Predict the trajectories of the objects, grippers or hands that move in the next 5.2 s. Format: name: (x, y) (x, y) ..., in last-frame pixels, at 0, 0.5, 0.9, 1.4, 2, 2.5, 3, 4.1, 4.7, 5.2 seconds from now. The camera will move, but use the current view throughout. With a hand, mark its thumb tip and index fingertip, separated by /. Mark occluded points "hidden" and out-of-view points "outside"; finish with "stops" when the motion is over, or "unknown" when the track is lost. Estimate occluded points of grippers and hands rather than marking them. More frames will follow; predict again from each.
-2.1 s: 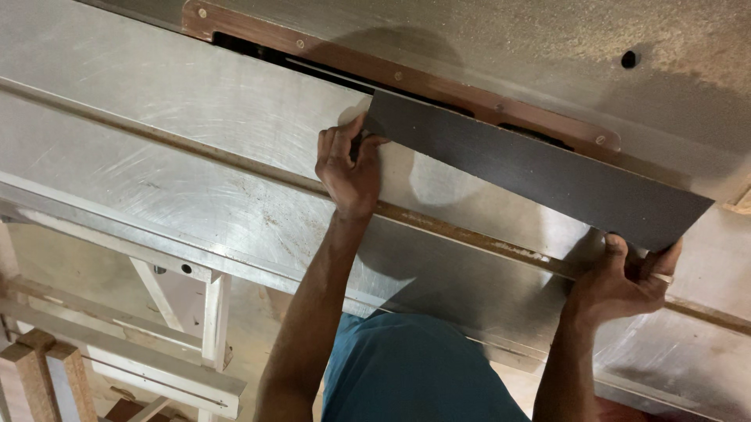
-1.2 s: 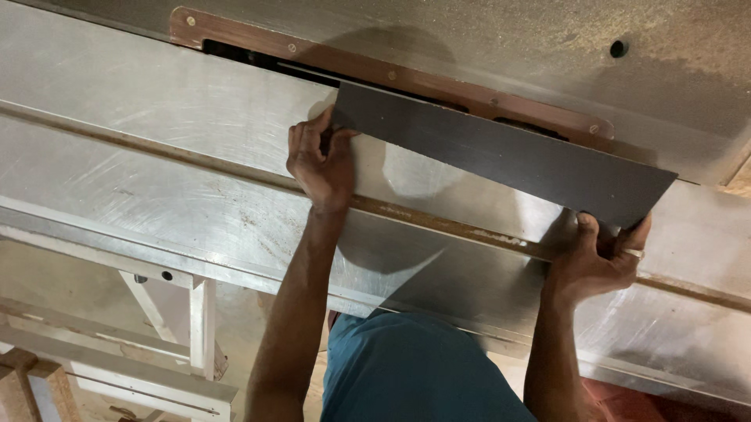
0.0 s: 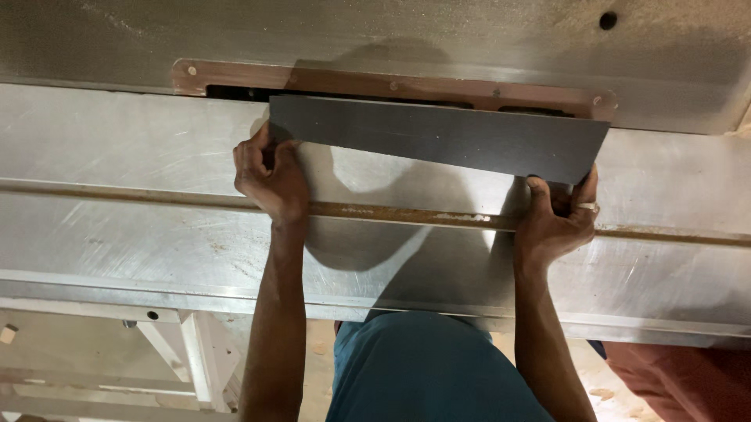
tapered dark grey laminated board: (435, 135) (415, 130) (403, 129) (417, 150) (484, 180) (514, 190) (516, 158) (523, 151) (517, 150) (507, 147)
left hand: (284, 147)/(273, 130) (264, 142)/(251, 123) (257, 141)/(241, 123) (264, 164)/(256, 155) (322, 193)/(311, 178) (352, 195)/(352, 163) (366, 168)/(355, 147) (378, 147)/(351, 136) (371, 148)/(351, 131) (355, 148)/(339, 130)
right hand: (531, 179)/(586, 159) (509, 172)/(566, 154) (496, 171)/(557, 157) (513, 191)/(566, 167) (569, 214)/(619, 197) (586, 214)/(639, 206) (602, 193)/(655, 183) (607, 196)/(662, 187) (602, 197)/(660, 180) (594, 191)/(649, 179)

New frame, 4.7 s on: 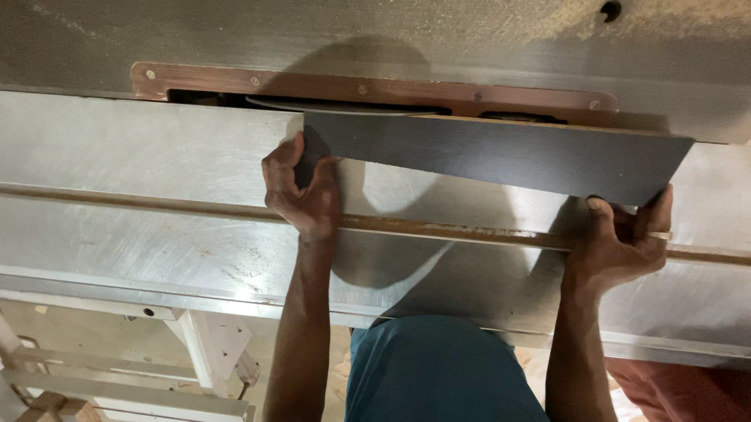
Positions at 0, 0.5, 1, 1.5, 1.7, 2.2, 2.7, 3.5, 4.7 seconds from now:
tapered dark grey laminated board: (492, 152) (480, 150) (478, 149) (465, 148) (463, 146) (456, 144) (432, 140) (407, 136) (388, 131)
left hand: (331, 154)/(302, 138) (314, 153)/(290, 137) (309, 155)/(286, 136) (300, 157)/(278, 139) (297, 155)/(276, 142) (290, 156)/(270, 140) (275, 152)/(252, 135) (257, 150)/(230, 134) (242, 153)/(217, 135)
right hand: (595, 201)/(661, 184) (585, 195)/(648, 184) (582, 195)/(650, 182) (578, 193)/(645, 177) (580, 190)/(646, 176) (566, 184)/(635, 167) (543, 189)/(607, 167) (518, 174)/(587, 159) (504, 170)/(568, 156)

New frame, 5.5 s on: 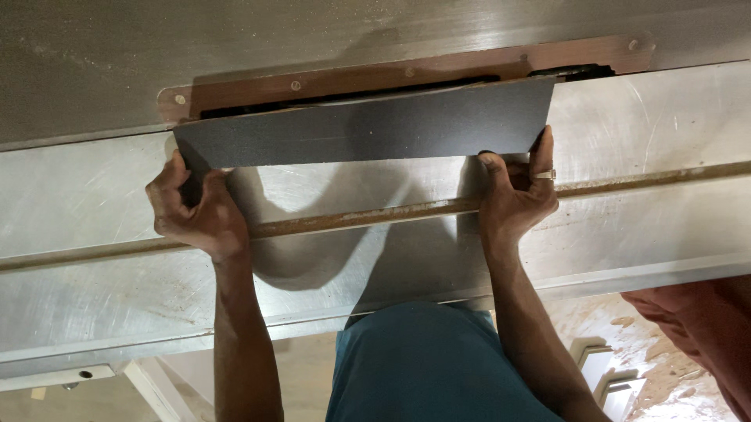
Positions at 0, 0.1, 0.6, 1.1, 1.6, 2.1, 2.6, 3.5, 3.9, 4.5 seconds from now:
tapered dark grey laminated board: (367, 128) (365, 129) (352, 128) (395, 209) (423, 256) (450, 258) (435, 264) (540, 215) (648, 186) (658, 164)
left hand: (209, 169)/(183, 158) (207, 170)/(182, 161) (206, 168)/(179, 161) (272, 243)/(218, 248) (288, 280)/(236, 302) (326, 280)/(292, 261) (437, 298)/(426, 268) (396, 235)/(353, 214) (492, 210)/(479, 189) (515, 183)/(510, 165)
right hand: (483, 153)/(543, 129) (481, 154)/(543, 129) (468, 154)/(530, 127) (540, 212)/(561, 214) (588, 254)/(614, 264) (600, 290)/(627, 292) (561, 287)/(589, 298) (657, 236)/(674, 211) outside (747, 217)/(743, 205)

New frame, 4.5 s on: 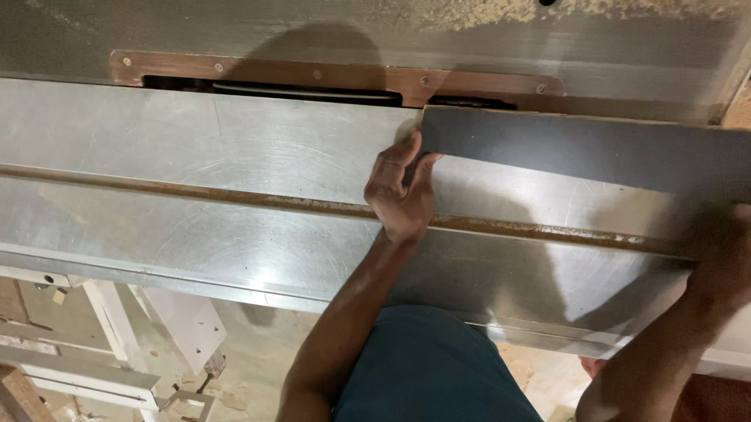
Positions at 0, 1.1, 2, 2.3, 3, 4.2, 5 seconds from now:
tapered dark grey laminated board: (598, 150) (593, 145) (580, 145) (572, 142) (562, 144) (497, 140) (454, 135)
left hand: (433, 154)/(418, 133) (418, 149)/(398, 128) (404, 149)/(384, 132) (399, 147)/(378, 130) (389, 148)/(369, 129) (329, 147)/(313, 124) (312, 148)/(282, 124)
right hand: (726, 224)/(724, 210) (714, 215)/(730, 209) (712, 206)/(744, 200) (703, 205)/(736, 196) (692, 199)/(700, 198) (618, 182)/(684, 164) (585, 177)/(629, 167)

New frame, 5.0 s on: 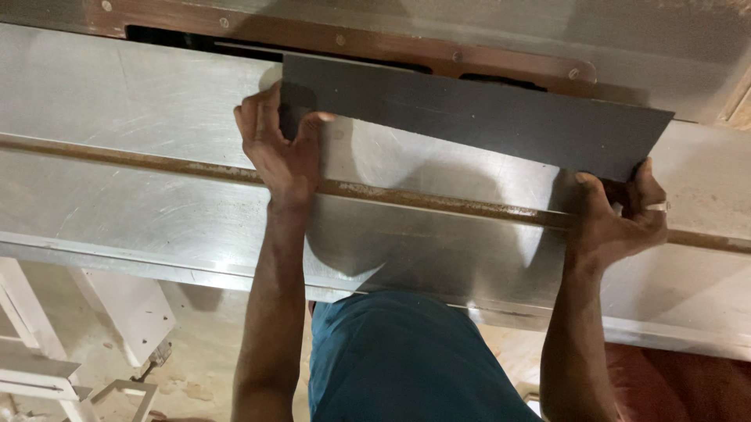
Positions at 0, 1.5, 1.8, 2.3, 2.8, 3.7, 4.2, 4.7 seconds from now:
tapered dark grey laminated board: (472, 113) (371, 96) (364, 96) (414, 107) (414, 103) (402, 100) (392, 101) (389, 101)
left hand: (315, 115)/(287, 83) (230, 100)/(207, 74) (221, 95)/(196, 73) (264, 106)/(238, 78) (260, 103)/(236, 74) (260, 101)/(217, 70) (248, 100)/(212, 69) (246, 98)/(210, 64)
right hand: (589, 166)/(631, 158) (484, 154)/(528, 145) (475, 149)/(519, 142) (521, 168)/(590, 152) (520, 167)/(592, 139) (508, 159)/(576, 131) (499, 161)/(564, 135) (499, 160)/(563, 134)

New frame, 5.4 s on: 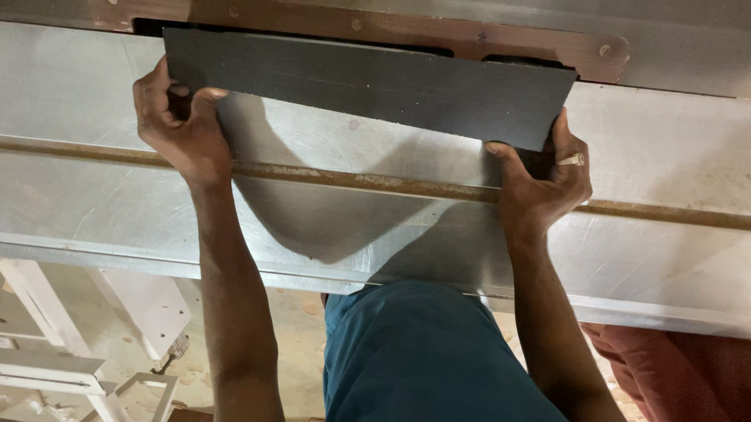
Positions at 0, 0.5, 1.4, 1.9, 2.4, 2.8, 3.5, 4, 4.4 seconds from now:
tapered dark grey laminated board: (367, 82) (359, 84) (319, 75) (343, 99) (433, 146) (464, 143) (486, 109) stops
left hand: (214, 88)/(176, 55) (206, 90)/(169, 53) (177, 87)/(143, 47) (200, 103)/(164, 82) (282, 152)/(240, 137) (305, 145)/(278, 132) (321, 119)/(293, 86) (323, 107)/(294, 76) (319, 105)/(288, 74)
right hand: (490, 142)/(558, 110) (483, 143)/(543, 111) (446, 133)/(504, 104) (472, 152)/(528, 122) (556, 194)/(621, 175) (577, 194)/(648, 170) (603, 169)/(683, 139) (603, 166)/(686, 139) (600, 164)/(681, 138)

